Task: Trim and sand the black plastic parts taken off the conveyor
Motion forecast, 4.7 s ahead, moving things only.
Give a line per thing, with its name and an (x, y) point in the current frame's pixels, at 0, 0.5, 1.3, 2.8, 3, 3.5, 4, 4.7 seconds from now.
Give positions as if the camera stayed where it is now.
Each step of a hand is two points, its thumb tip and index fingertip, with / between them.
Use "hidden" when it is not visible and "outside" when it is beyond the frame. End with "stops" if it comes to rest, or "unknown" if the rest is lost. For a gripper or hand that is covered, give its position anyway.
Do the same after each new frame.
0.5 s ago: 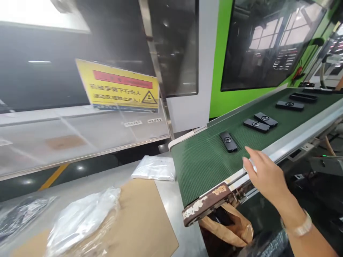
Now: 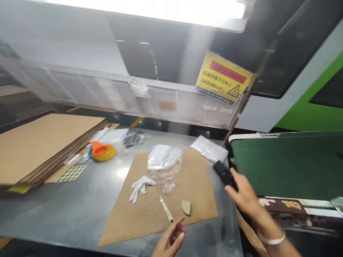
black plastic part: (224, 174) (130, 235) (123, 243) (138, 223) (138, 229) (137, 235) outside outside
beige sanding pad: (186, 207) (181, 204) (119, 225) (128, 245) (135, 245) (130, 236) (154, 222) (126, 251)
right hand: (230, 186)/(233, 171) (176, 206)/(175, 200) (113, 245)/(95, 225) (138, 249)/(120, 237) (135, 253)/(118, 240) (137, 242)/(119, 230) (156, 229)/(140, 219) outside/(109, 244)

